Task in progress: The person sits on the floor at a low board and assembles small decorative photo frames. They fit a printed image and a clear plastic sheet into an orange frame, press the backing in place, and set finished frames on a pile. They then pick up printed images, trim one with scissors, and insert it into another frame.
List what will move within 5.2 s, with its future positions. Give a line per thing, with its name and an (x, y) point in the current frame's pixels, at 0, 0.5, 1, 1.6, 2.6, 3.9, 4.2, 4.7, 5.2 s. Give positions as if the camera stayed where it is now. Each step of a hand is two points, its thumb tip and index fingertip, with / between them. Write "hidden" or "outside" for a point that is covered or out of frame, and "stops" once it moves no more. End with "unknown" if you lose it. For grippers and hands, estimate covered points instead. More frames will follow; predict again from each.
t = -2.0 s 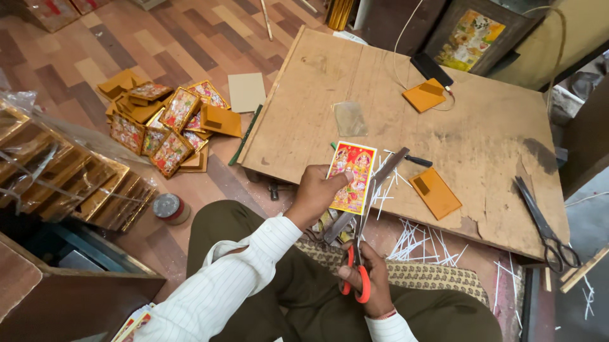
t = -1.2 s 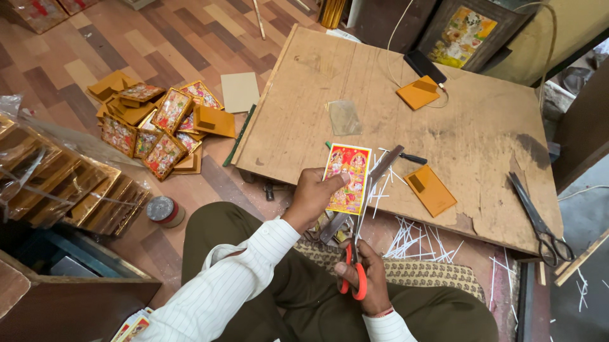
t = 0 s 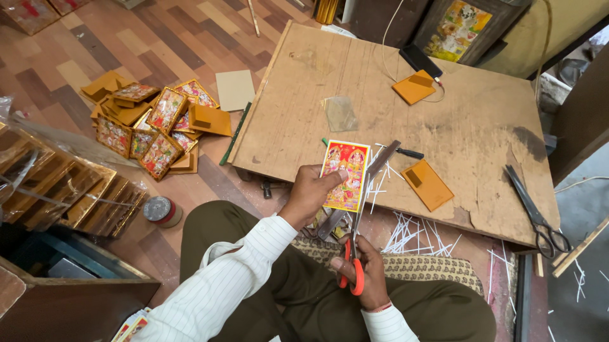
red-handled scissors: (354, 237) (356, 237) (357, 238) (365, 239) (412, 222) (359, 232) stops
small stack of colorful printed pictures: (344, 176) (348, 175) (350, 174) (362, 198) (353, 220) (346, 164) (347, 169) stops
left hand: (344, 173)/(351, 175) (348, 173)/(353, 175) (349, 172)/(353, 175) (362, 196)/(368, 198) (354, 221)/(354, 220) (352, 171)/(352, 164) (352, 175)/(353, 168) stops
right hand: (334, 260)/(341, 244) (335, 258)/(343, 245) (335, 256)/(344, 244) (345, 253)/(353, 240) (381, 234)/(394, 217) (345, 259)/(345, 238) (342, 256)/(346, 240) (339, 253)/(346, 240) (339, 250)/(347, 239)

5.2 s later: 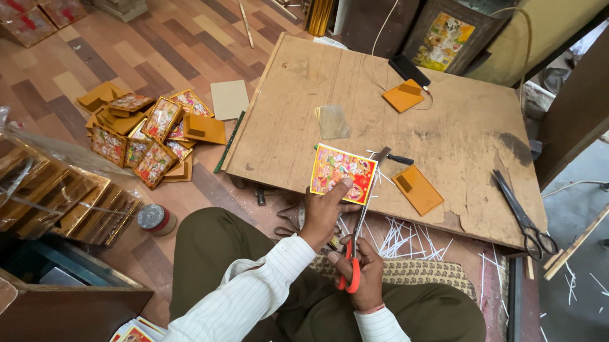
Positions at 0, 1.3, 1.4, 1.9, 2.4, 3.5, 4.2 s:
red-handled scissors: (356, 236) (371, 237) (390, 234) (402, 231) (342, 244) (344, 243) (347, 243)
small stack of colorful printed pictures: (343, 175) (352, 188) (352, 192) (354, 217) (337, 169) (336, 178) (342, 176)
left hand: (348, 182)/(348, 174) (357, 197)/(359, 188) (355, 203)/(358, 194) (354, 220)/(361, 217) (339, 170)/(345, 170) (338, 177)/(343, 178) (344, 175)/(349, 176)
right hand: (332, 255)/(340, 244) (347, 249)/(357, 239) (362, 244)/(372, 231) (369, 239)/(383, 227) (332, 271)/(330, 246) (326, 263)/(331, 249) (327, 260)/(336, 250)

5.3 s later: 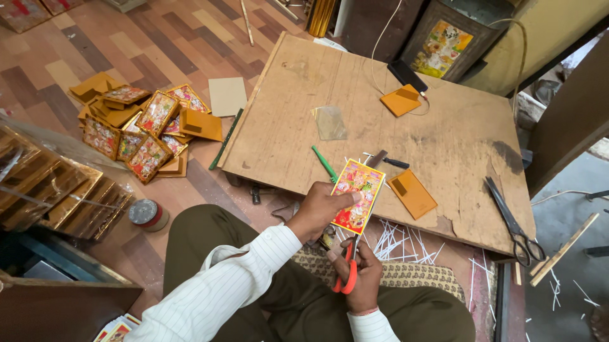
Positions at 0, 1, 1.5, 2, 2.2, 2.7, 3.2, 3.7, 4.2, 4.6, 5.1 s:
red-handled scissors: (355, 243) (368, 239) (461, 216) (472, 218) (469, 214) stops
small stack of colorful printed pictures: (357, 196) (354, 206) (296, 196) (302, 193) (307, 194) (300, 199) (296, 190) (270, 169) stops
single colorful printed picture: hidden hidden hidden hidden (314, 196) (341, 192) (368, 200) stops
orange rectangular frame: (412, 194) (412, 194) (412, 194) (412, 194) (412, 194) (412, 194) (406, 186) (387, 169) (316, 201) (321, 206) (311, 191)
orange backing panel with stand: (412, 194) (412, 194) (412, 194) (412, 194) (412, 194) (412, 194) (406, 186) (387, 168) (316, 200) (320, 205) (326, 200)
left hand: (357, 196)/(361, 200) (355, 207)/(359, 205) (297, 200)/(303, 195) (301, 197)/(303, 190) (305, 199)/(306, 192) (295, 193)/(300, 191) (286, 194)/(278, 180) (296, 184)/(292, 172) (307, 200)/(316, 195) (313, 210)/(321, 200) (307, 196)/(313, 191)
right hand: (332, 255)/(342, 246) (344, 246)/(350, 242) (433, 219)/(469, 222) (455, 219)/(477, 220) (450, 199)/(463, 194) (362, 200)/(354, 187) (403, 190)/(419, 184) (375, 190)/(380, 180) (349, 202)/(356, 191) (352, 205)/(351, 198) (356, 202)/(357, 203)

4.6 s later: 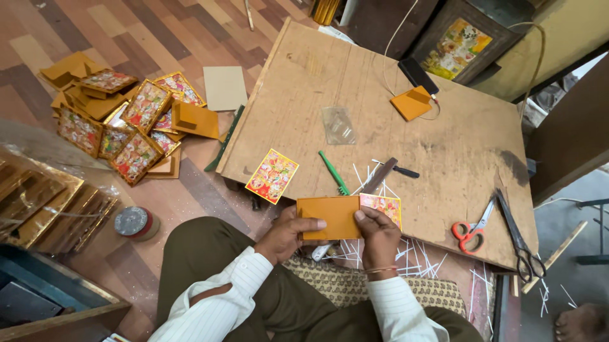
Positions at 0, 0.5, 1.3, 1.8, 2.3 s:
orange rectangular frame: (329, 218) (319, 201) (300, 178) (303, 179) (336, 204)
orange backing panel with stand: (329, 218) (334, 212) (427, 208) stops
clear plastic sheet: (339, 125) (339, 125) (339, 125) (341, 126) (337, 202)
left hand: (321, 222)/(327, 210) (313, 205)/(318, 198) (279, 177)/(283, 173) (284, 178)/(287, 174) (314, 195)/(314, 188)
right hand: (359, 214)/(358, 206) (364, 212)/(364, 213) (356, 149)/(377, 147) (359, 125)/(370, 121) (379, 208)/(380, 201)

